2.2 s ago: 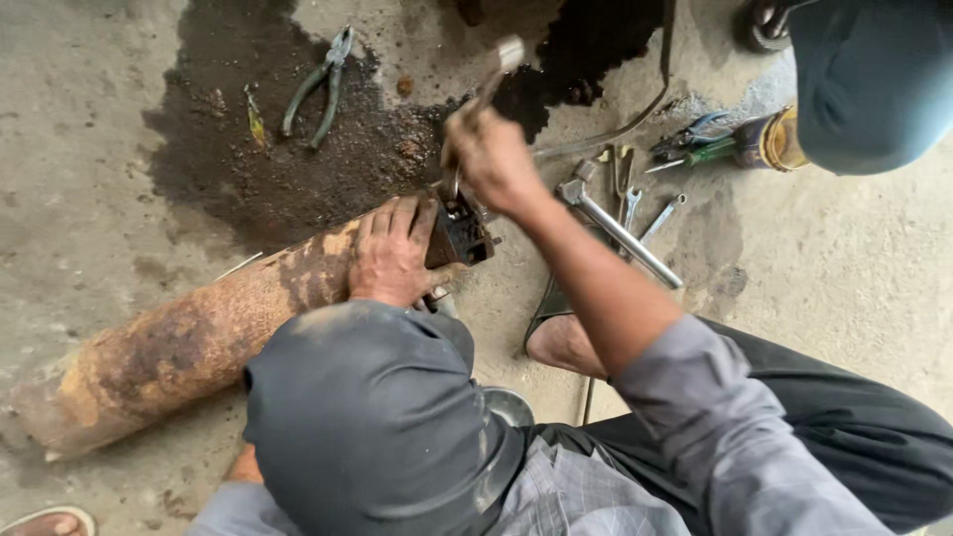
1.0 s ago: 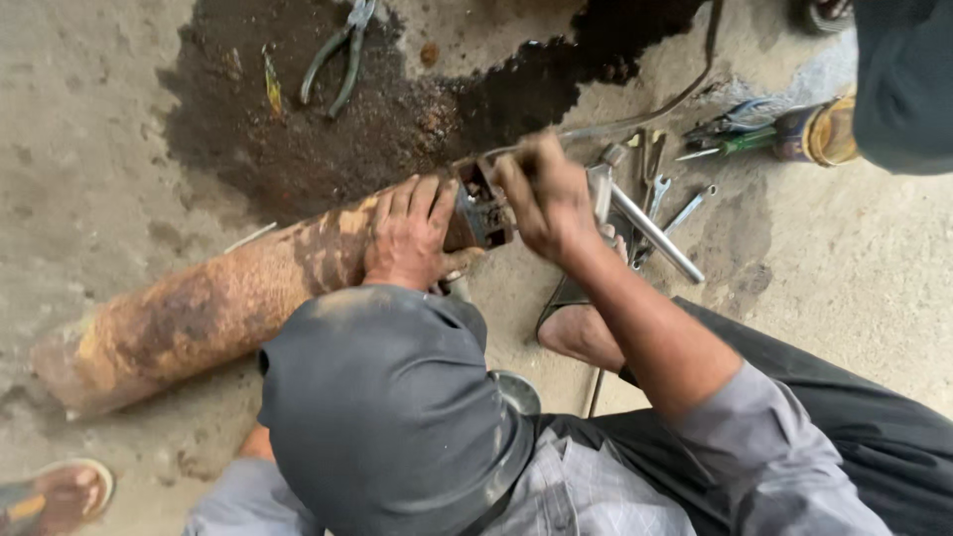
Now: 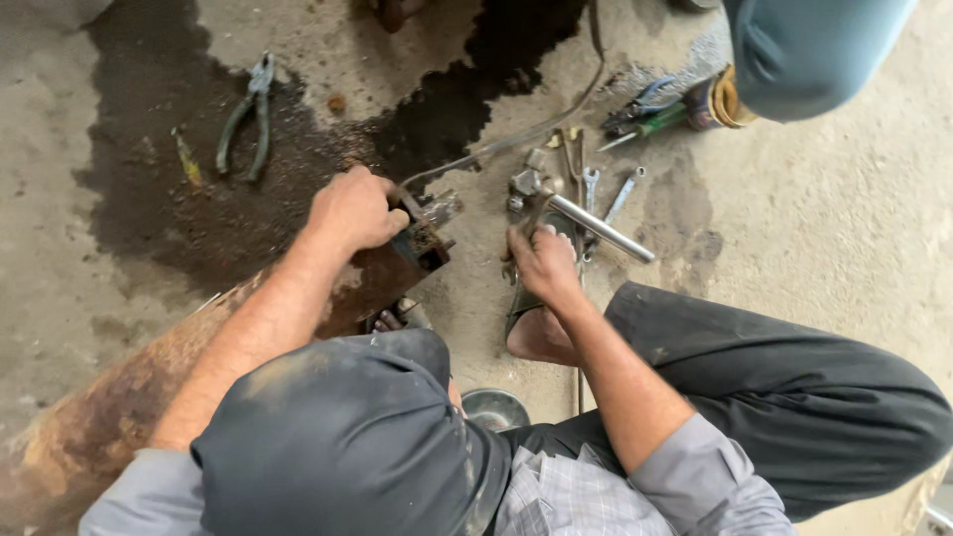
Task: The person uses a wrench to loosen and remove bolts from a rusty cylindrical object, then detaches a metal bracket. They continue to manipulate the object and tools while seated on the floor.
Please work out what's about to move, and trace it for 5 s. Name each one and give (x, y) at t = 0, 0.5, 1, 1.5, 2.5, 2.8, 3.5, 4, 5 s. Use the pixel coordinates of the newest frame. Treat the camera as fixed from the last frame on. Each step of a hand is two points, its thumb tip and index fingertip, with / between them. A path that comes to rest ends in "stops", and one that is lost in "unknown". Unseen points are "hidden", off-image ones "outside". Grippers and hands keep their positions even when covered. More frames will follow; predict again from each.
rusty metal cylinder (pump motor): (186, 365) (336, 292) (387, 240) (415, 223) hidden hidden (328, 274) (352, 256) (356, 253)
steel combination wrench: (533, 223) (481, 281) (462, 299) (465, 307) (431, 299) (421, 297) (459, 316) (461, 304) (468, 301)
left hand: (401, 219)/(394, 200) (403, 217)/(382, 205) (412, 202)/(395, 197) (423, 192)/(406, 183) unknown
right hand: (506, 229)/(514, 246) (462, 285)/(480, 283) (460, 317)/(471, 308) (463, 319)/(472, 310) (449, 307)/(448, 309) (431, 316)/(435, 313) (453, 324)/(459, 319) (454, 314)/(460, 309) (461, 310)/(469, 306)

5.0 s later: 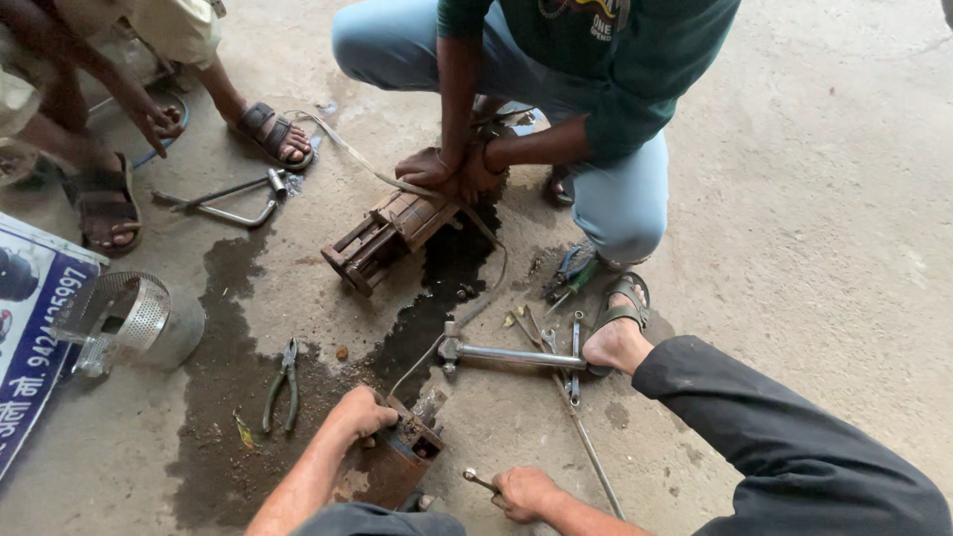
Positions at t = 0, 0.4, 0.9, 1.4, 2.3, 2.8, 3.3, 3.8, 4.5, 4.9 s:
rusty metal cylinder (pump motor): (380, 473) (363, 494) (362, 507) (336, 527) outside outside outside outside outside outside
steel combination wrench: (497, 490) (504, 492) (504, 496) (506, 498) (507, 498) (506, 500) (501, 502) (494, 493) (494, 492) (527, 489)
right hand: (492, 501)/(500, 495) (494, 504)/(502, 493) (495, 506)/(503, 498) (501, 509)/(508, 502) (499, 510)/(508, 502) (498, 511)/(507, 503) (492, 513)/(498, 503) (484, 506)/(490, 497) (487, 508)/(491, 496) (529, 484)/(529, 482)

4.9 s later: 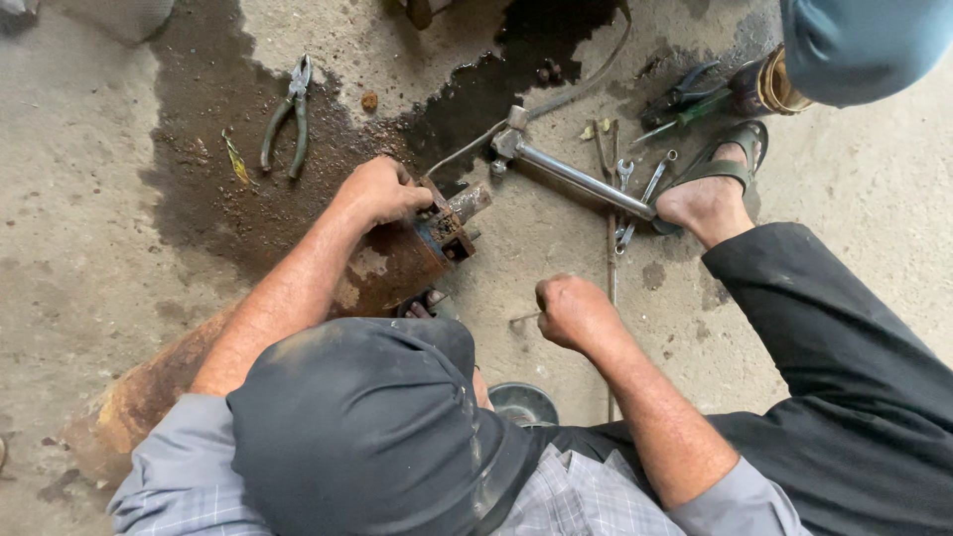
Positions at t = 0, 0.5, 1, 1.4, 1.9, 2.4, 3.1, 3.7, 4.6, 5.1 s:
rusty metal cylinder (pump motor): (283, 313) (284, 313) (282, 313) (279, 317) (274, 323) (261, 308) (242, 303) (243, 301) (254, 296) (248, 307)
steel combination wrench: (543, 313) (554, 323) (554, 323) (541, 320) (535, 295) (498, 246) (435, 151) (483, 235) (482, 253) (530, 268)
left hand: (426, 205)/(410, 199) (426, 205)/(413, 199) (427, 211)/(411, 201) (426, 210)/(410, 209) (442, 260)/(398, 191) (425, 261)/(387, 170) (410, 239)/(377, 161) (406, 240)/(372, 163) (405, 237)/(366, 157) (416, 206)/(409, 190)
right hand: (548, 310)/(547, 307) (563, 321)/(561, 316) (563, 322)/(563, 318) (548, 324)/(547, 318) (541, 308)/(542, 295) (508, 261)/(518, 256) (448, 156)/(447, 144) (480, 241)/(486, 234) (492, 269)/(497, 265) (525, 278)/(537, 269)

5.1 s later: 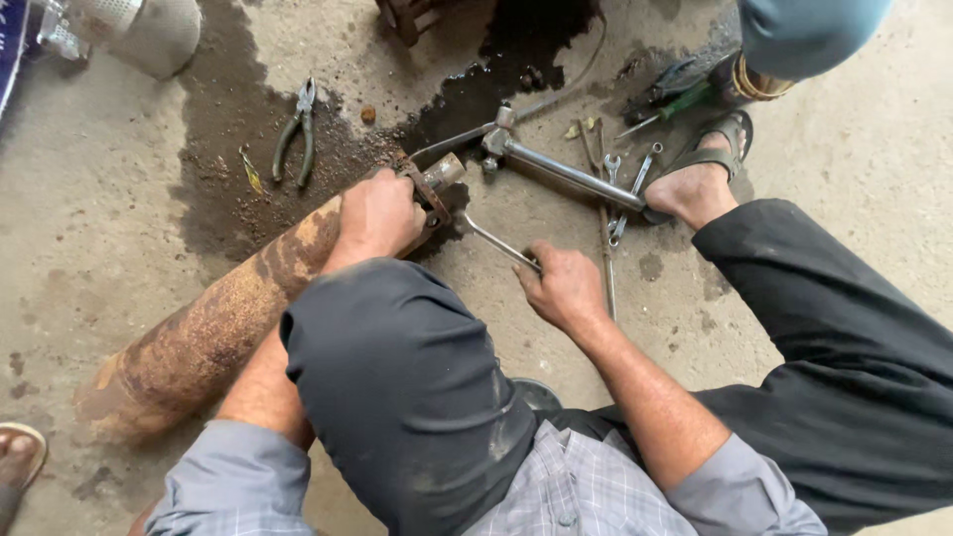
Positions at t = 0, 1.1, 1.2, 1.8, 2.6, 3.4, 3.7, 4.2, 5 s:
rusty metal cylinder (pump motor): (261, 302) (254, 287) (257, 288) (253, 301) (255, 303) (234, 312) (240, 316) (237, 313) (218, 291)
steel combination wrench: (521, 258) (520, 285) (521, 286) (513, 293) (502, 251) (467, 248) (470, 222) (435, 180) (393, 150)
left hand: (413, 206)/(407, 192) (413, 188)/(406, 184) (413, 189)/(406, 183) (411, 203)/(404, 202) (385, 231)/(332, 178) (317, 246)/(270, 217) (288, 247)/(279, 215) (327, 274)/(272, 227) (328, 262)/(256, 198)
right hand: (516, 267)/(529, 259) (521, 296)/(530, 286) (521, 296)/(530, 287) (518, 302)/(527, 294) (509, 251)/(515, 248) (473, 268)/(479, 259) (471, 220)/(481, 218) (415, 179)/(429, 175) (396, 171)/(390, 158)

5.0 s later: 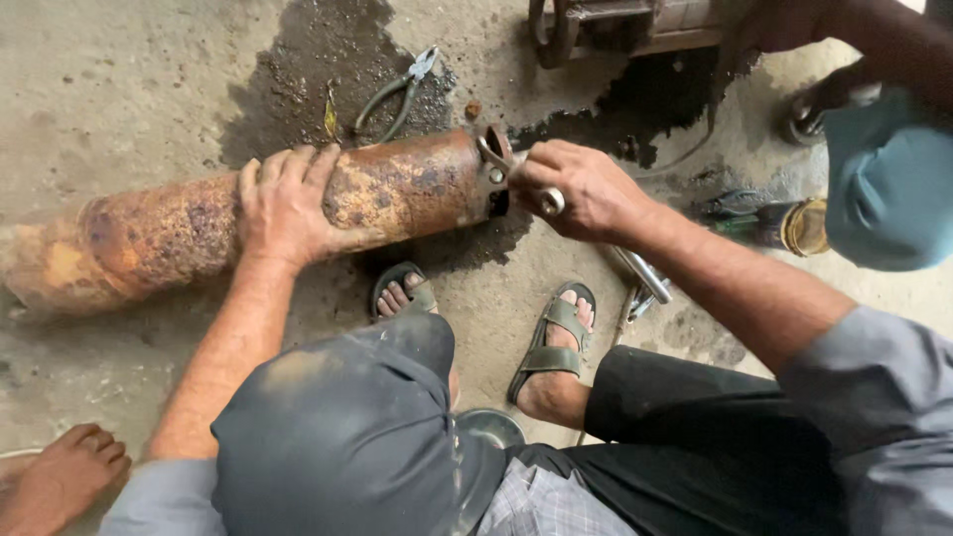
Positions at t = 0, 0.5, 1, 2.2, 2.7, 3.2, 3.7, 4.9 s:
rusty metal cylinder (pump motor): (253, 223) (276, 248) (264, 242) stops
steel combination wrench: (521, 176) (532, 128) (539, 152) (539, 222) (558, 172) (527, 99) stops
left hand: (380, 239)/(332, 143) (389, 284)/(344, 205) (388, 272)/(342, 190) stops
right hand: (515, 197)/(513, 181) (531, 104)/(537, 132) (515, 158)/(525, 170) (530, 235)/(514, 219) (536, 188)/(533, 194) (519, 83)/(521, 111) (518, 83)/(522, 112) (517, 85)/(521, 120)

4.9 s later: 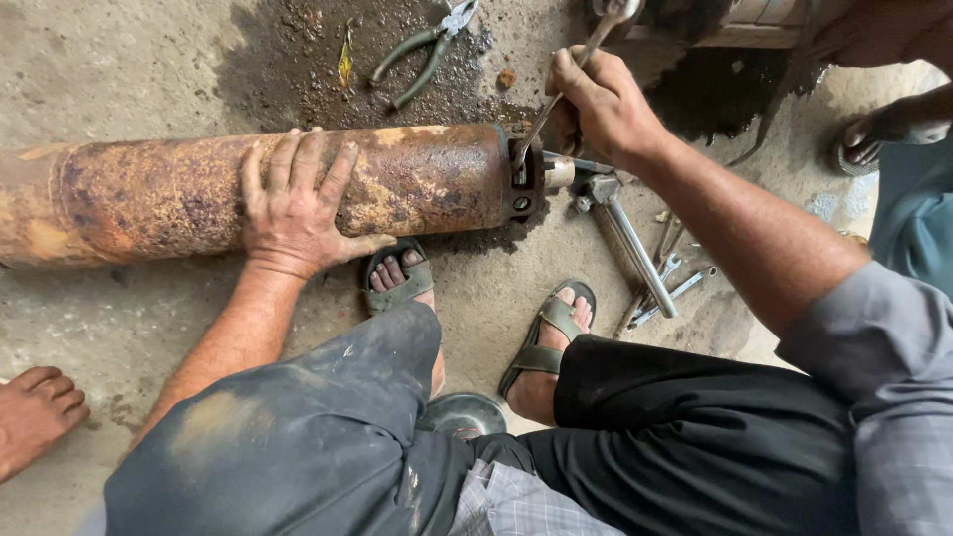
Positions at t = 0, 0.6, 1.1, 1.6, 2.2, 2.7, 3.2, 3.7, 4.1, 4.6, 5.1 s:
steel combination wrench: (569, 82) (543, 234) (570, 88) (601, 157) (546, 243) (579, 117) (551, 220) (601, 60) (533, 239) (576, 85) (553, 225)
right hand: (563, 60)/(559, 100) (541, 239)/(534, 219) (561, 86)/(560, 121) (546, 156)/(556, 168) (531, 229)/(532, 213) (573, 97)/(571, 130) (540, 193)/(540, 201) (573, 62)/(571, 103) (517, 211)/(527, 207) (558, 77)/(559, 114) (537, 228)/(542, 218)

